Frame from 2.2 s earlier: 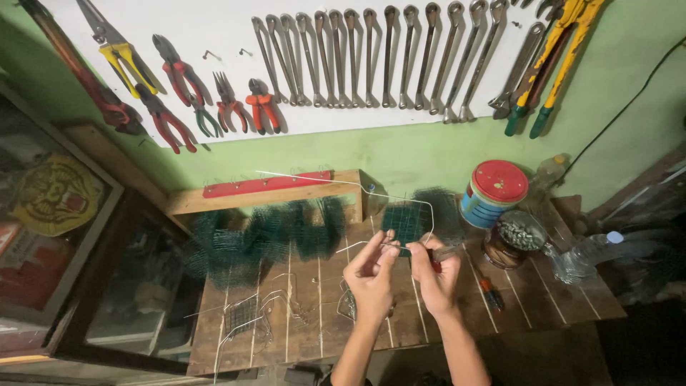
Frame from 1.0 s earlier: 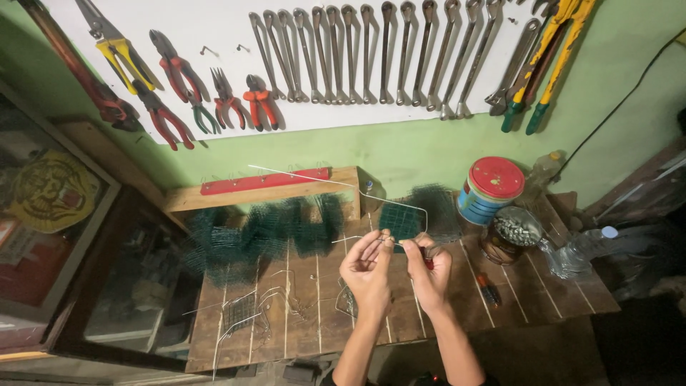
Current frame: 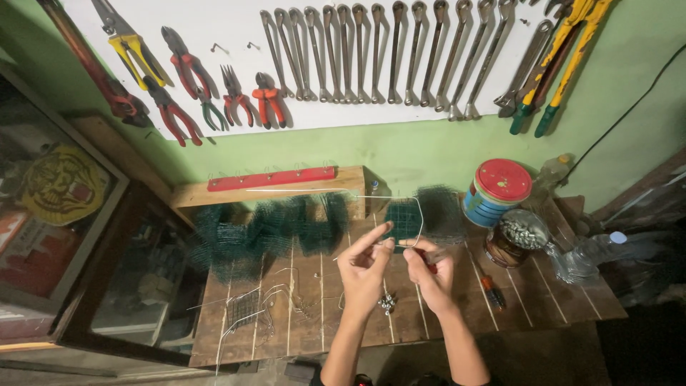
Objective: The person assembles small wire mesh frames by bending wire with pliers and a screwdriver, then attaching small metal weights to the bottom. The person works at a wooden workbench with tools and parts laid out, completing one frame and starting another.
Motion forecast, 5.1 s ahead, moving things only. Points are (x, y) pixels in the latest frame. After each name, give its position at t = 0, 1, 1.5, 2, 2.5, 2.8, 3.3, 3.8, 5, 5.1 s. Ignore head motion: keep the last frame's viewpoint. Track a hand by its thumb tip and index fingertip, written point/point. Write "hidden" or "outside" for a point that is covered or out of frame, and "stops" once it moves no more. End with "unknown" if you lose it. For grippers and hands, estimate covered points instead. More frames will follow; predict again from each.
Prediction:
bent wire frame with mesh: (384, 219) (395, 228) (391, 223) (392, 222) (384, 222) (379, 226) (376, 224) (367, 222) (347, 205) (346, 205)
red-handled long-nose pliers: (430, 258) (436, 253) (433, 249) (435, 250) (431, 252) (438, 249) (419, 239) (406, 235) (403, 240) (402, 240)
left hand: (391, 244)/(387, 224) (403, 248)/(401, 233) (398, 246)/(394, 227) (400, 251)/(396, 227) (391, 246)/(384, 223) (382, 247)/(376, 225) (366, 264)/(328, 210) (339, 224)/(328, 198) (341, 240)/(338, 214) (342, 239)/(337, 215)
right hand: (408, 253)/(403, 246) (412, 248)/(408, 246) (415, 245)/(404, 246) (412, 247)/(408, 243) (410, 250)/(404, 248) (418, 245)/(410, 246) (403, 241)/(397, 239) (384, 236)/(380, 238) (384, 231)/(378, 233) (383, 231)/(377, 233)

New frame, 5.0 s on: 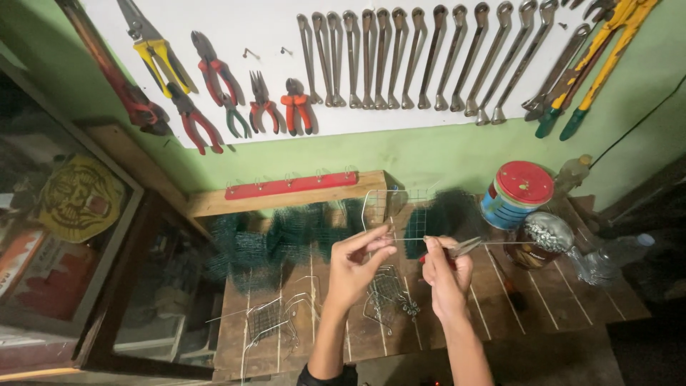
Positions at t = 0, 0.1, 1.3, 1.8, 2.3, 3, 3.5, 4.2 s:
left hand: (392, 252)/(387, 225) (393, 252)/(387, 226) (383, 245)/(381, 226) (381, 242)/(378, 233) (380, 241)/(376, 236) (384, 246)/(378, 228) (384, 243)/(378, 228) (386, 256)/(382, 229)
right hand: (433, 242)/(427, 243) (432, 242)/(426, 244) (426, 247)/(421, 245) (422, 249)/(417, 246) (420, 250)/(417, 246) (424, 249)/(418, 245) (423, 249)/(417, 247) (437, 245)/(430, 246)

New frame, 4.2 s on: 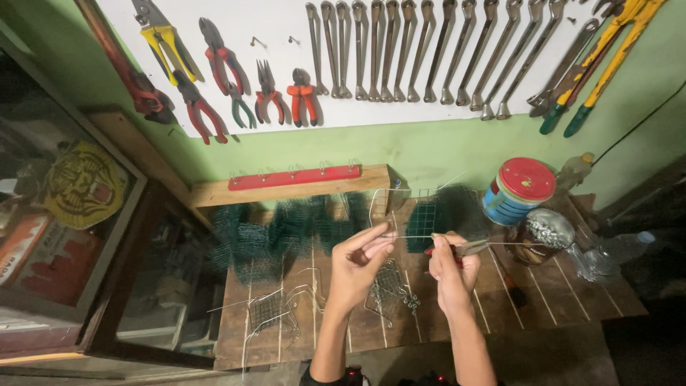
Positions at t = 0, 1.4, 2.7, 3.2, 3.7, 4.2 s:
bent wire frame with mesh: (403, 213) (390, 217) (388, 218) (388, 215) (386, 216) (383, 217)
red-handled long-nose pliers: (461, 251) (451, 252) (447, 252) stops
left hand: (390, 250)/(386, 223) (378, 240)/(373, 227) (376, 241)/(372, 231) (394, 249)/(388, 222) (398, 251)/(398, 225) (400, 250)/(395, 225)
right hand: (440, 239)/(433, 240) (427, 245)/(423, 244) (423, 243)/(420, 245) (424, 242)/(418, 245) stops

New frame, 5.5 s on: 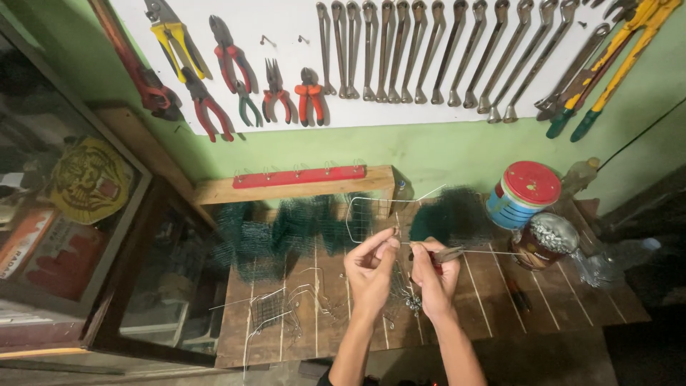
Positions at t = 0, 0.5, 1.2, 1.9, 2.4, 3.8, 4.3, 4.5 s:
bent wire frame with mesh: (381, 221) (381, 221) (381, 219) (377, 226) (372, 232) (372, 227) (389, 220) (393, 219)
red-handled long-nose pliers: (441, 256) (443, 255) (443, 257) (443, 261) (438, 262) (436, 262) (450, 260) (456, 260)
left hand: (393, 246)/(392, 230) (389, 246)/(392, 229) (392, 250)/(396, 231) (402, 261)/(395, 234) (396, 256)/(392, 246) (393, 251)/(387, 238) (403, 257)/(392, 218) (413, 254)/(403, 219)
right hand: (418, 249)/(413, 249) (418, 249)/(414, 250) (418, 249)/(413, 255) (419, 254)/(414, 261) (413, 255)/(415, 267) (412, 255)/(407, 258) (427, 250)/(423, 255) (432, 249)/(430, 255)

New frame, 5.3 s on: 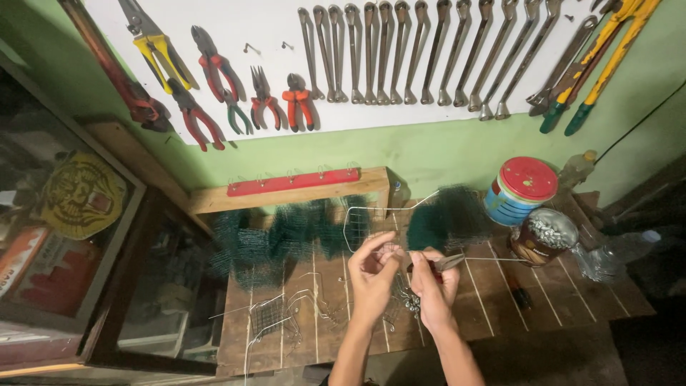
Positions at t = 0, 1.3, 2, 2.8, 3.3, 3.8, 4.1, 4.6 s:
bent wire frame with mesh: (378, 228) (381, 225) (380, 233) (457, 229) (462, 243) (450, 264) (445, 264) (435, 267)
red-handled long-nose pliers: (442, 264) (440, 249) (445, 248) (530, 226) (513, 246) (481, 278) (483, 279) (479, 283)
left hand: (398, 256)/(396, 234) (362, 223)/(354, 201) (362, 223)/(346, 216) (432, 225)/(450, 198) (449, 240)/(447, 210) (446, 267)/(441, 239) (442, 266)/(439, 243) (435, 263)/(430, 249)
right hand: (417, 258)/(414, 262) (422, 246)/(418, 253) (422, 249)/(426, 263) (478, 238)/(477, 245) (485, 244)/(482, 245) (471, 281)/(469, 280) (472, 282)/(468, 282) (481, 275)/(477, 268)

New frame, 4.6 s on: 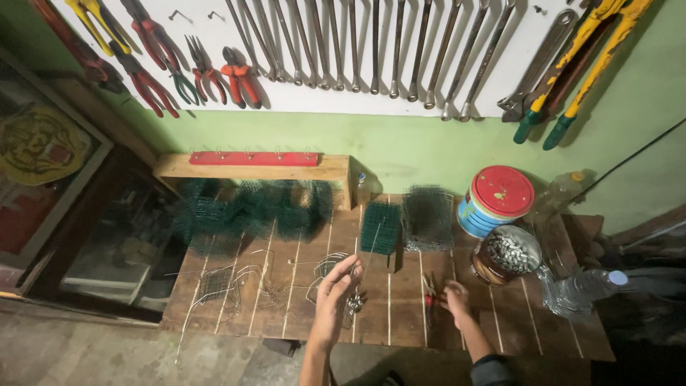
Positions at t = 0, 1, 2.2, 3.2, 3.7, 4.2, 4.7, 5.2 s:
bent wire frame with mesh: (352, 279) (327, 276) (287, 242) (253, 241) (250, 242) (247, 244) stops
orange and black screwdriver: (467, 306) (469, 300) (321, 252) (251, 248) (240, 248) (236, 250) stops
left hand: (348, 275)/(355, 258) (324, 262)/(328, 253) (288, 235)/(293, 222) (254, 235)/(264, 221) (251, 237)/(260, 220) (248, 239)/(258, 220) stops
right hand: (446, 289)/(445, 281) (463, 319)/(462, 307) (382, 260)/(377, 241) (337, 258)/(335, 238) (330, 260)/(330, 235) (329, 264)/(323, 231) stops

